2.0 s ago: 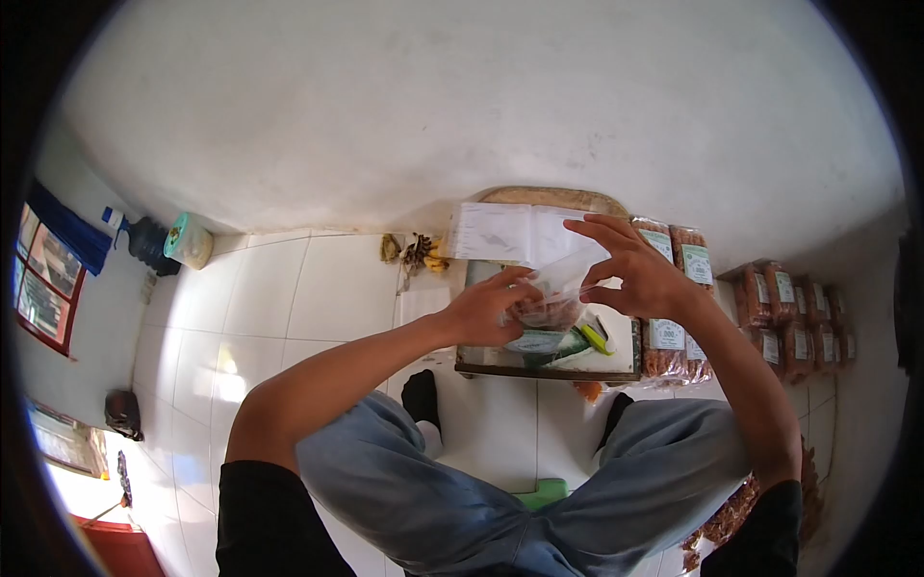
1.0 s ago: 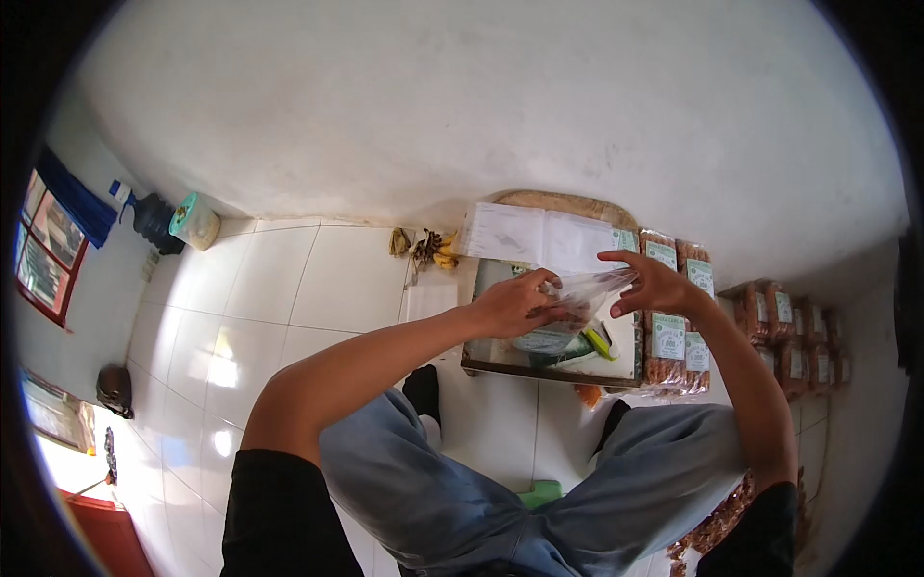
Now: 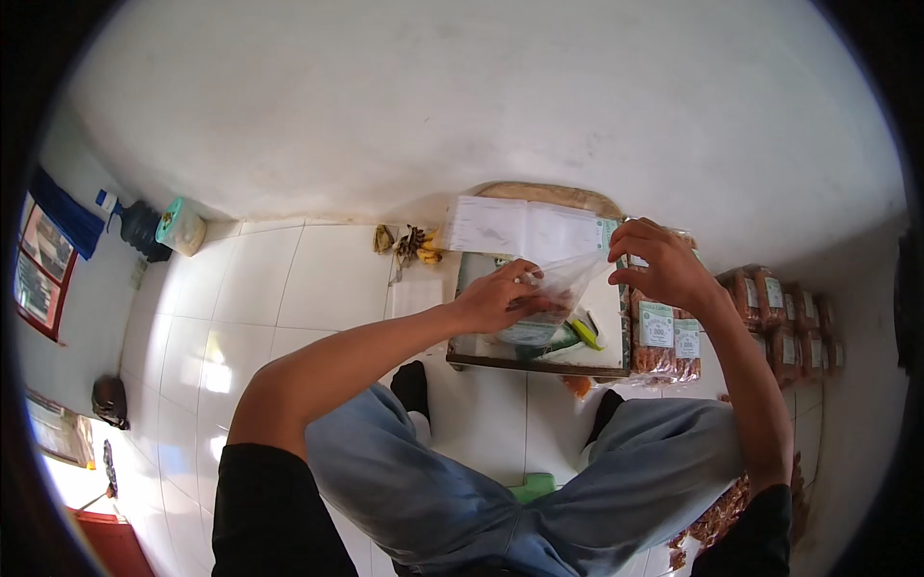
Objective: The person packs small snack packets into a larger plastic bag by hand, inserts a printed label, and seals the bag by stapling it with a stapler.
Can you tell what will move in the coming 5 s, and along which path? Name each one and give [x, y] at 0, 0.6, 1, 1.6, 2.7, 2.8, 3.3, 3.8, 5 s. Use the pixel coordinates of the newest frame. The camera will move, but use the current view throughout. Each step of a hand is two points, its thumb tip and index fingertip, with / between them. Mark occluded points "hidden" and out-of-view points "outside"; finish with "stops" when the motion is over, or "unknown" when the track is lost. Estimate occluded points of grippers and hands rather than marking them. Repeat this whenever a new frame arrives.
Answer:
left hand: [544, 307]/[540, 297] [544, 312]/[548, 297] [544, 313]/[552, 289] [550, 309]/[551, 289] [536, 271]/[533, 263] [534, 272]/[529, 266] [526, 275]/[526, 272] [530, 272]/[530, 265] [536, 280]/[536, 274]
right hand: [618, 279]/[620, 260] [617, 274]/[620, 270] [614, 268]/[611, 251] [574, 303]/[574, 287] [566, 277]/[569, 274] [570, 276]/[569, 271] [567, 280]/[560, 276] [572, 262]/[561, 272] [577, 269]/[570, 274]

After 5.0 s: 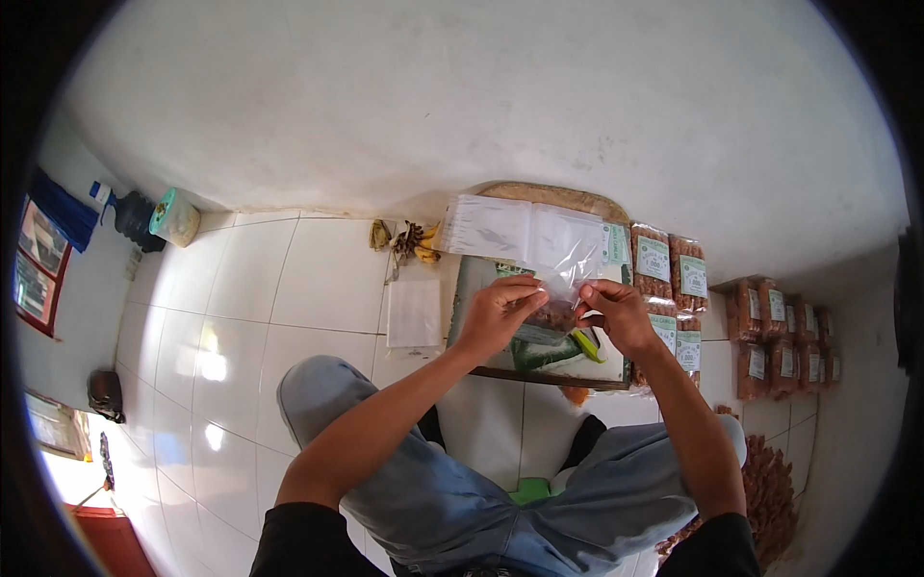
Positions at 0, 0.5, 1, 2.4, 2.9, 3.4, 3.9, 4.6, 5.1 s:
left hand: [541, 298]/[541, 291] [542, 300]/[542, 291] [544, 307]/[546, 295] [538, 293]/[533, 287] [533, 286]/[529, 281] [535, 288]/[529, 283] [537, 296]/[529, 272] [533, 293]/[530, 274] [537, 285]/[532, 285]
right hand: [585, 289]/[577, 291] [576, 284]/[568, 290] [570, 284]/[567, 292] [575, 297]/[570, 285] [575, 297]/[573, 287] [559, 303]/[558, 285] [561, 296]/[562, 292] [561, 300]/[564, 293] [562, 292]/[561, 285]

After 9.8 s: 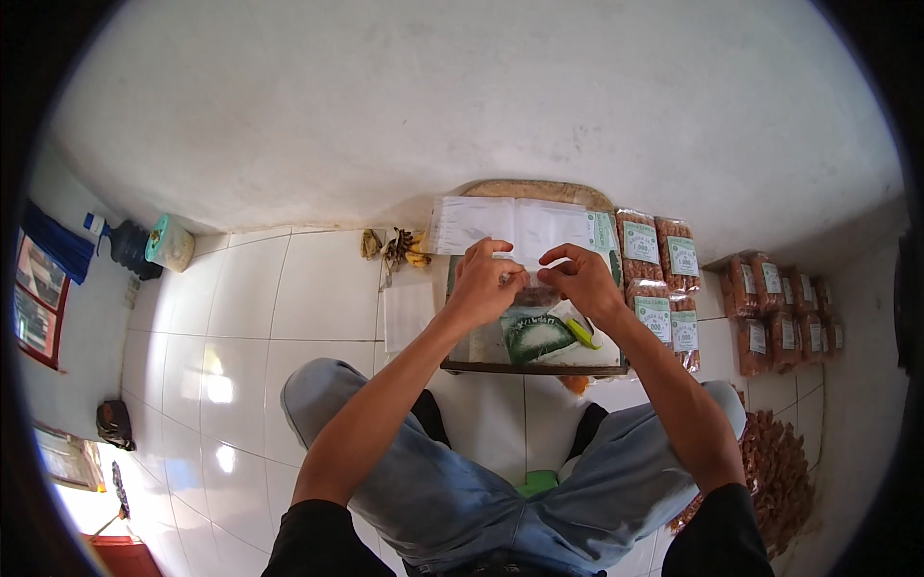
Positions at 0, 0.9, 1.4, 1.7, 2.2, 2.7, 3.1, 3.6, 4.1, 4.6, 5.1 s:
clear plastic bag of brown snack packets: [533, 293] [531, 301] [530, 302] [525, 308] [518, 315] [512, 324] [508, 323] stops
left hand: [523, 279]/[519, 276] [521, 304]/[515, 294] [518, 295]/[515, 296] [516, 306]/[508, 308] [504, 336]/[502, 335] [507, 361]/[502, 364] [511, 369]/[507, 371] [517, 371]/[508, 360] [510, 373]/[501, 373] [506, 375]/[503, 373] [517, 371]/[508, 368]
right hand: [544, 273]/[541, 271] [542, 299]/[537, 289] [542, 300]/[540, 288] [544, 324]/[538, 313] [532, 354]/[528, 342] [534, 356]/[525, 367] [527, 358]/[522, 369] [527, 353]/[529, 361] [522, 367]/[520, 374] [526, 366]/[526, 378] [534, 360]/[529, 374]

